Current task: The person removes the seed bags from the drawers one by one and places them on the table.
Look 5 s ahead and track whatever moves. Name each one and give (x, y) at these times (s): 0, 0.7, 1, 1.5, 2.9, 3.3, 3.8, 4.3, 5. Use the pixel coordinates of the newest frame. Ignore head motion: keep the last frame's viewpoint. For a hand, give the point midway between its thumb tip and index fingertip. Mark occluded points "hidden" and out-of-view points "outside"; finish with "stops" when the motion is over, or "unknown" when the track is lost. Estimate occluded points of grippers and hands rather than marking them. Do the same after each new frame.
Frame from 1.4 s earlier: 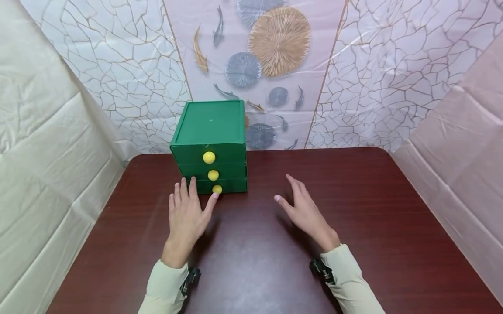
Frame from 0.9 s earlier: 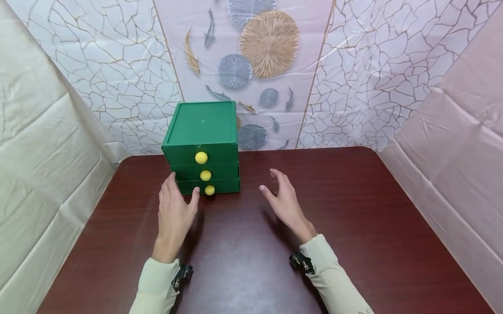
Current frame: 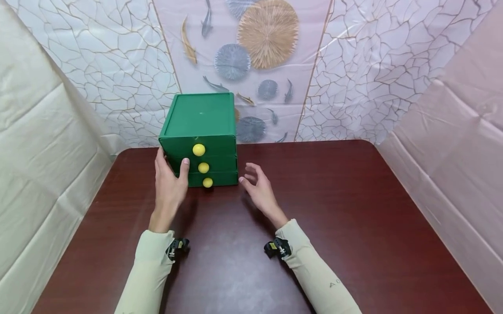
green drawer unit with yellow knobs: (201, 138) (201, 138) (200, 138) (200, 137) (216, 146) (226, 150) (240, 154) (253, 156) (253, 156)
left hand: (180, 151) (178, 141) (179, 139) (180, 139) (194, 149) (202, 152) (214, 156) (226, 159) (223, 159)
right hand: (247, 171) (240, 163) (236, 161) (235, 154) (249, 162) (258, 166) (269, 171) (279, 176) (281, 175)

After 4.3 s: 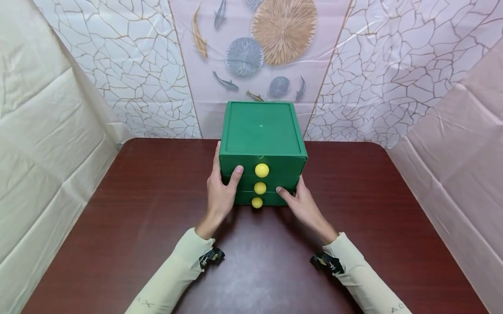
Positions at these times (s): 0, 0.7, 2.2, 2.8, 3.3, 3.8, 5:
left hand: (235, 155) (231, 155) (235, 157) (235, 157) (235, 157) (232, 162) (267, 172)
right hand: (287, 175) (289, 174) (299, 161) (300, 160) (307, 160) (301, 162) (306, 164)

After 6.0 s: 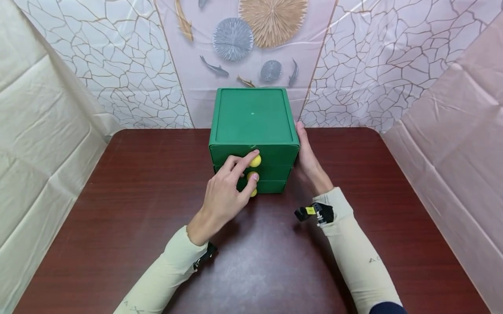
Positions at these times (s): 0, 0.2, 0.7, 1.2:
right hand: (298, 119) (295, 109) stops

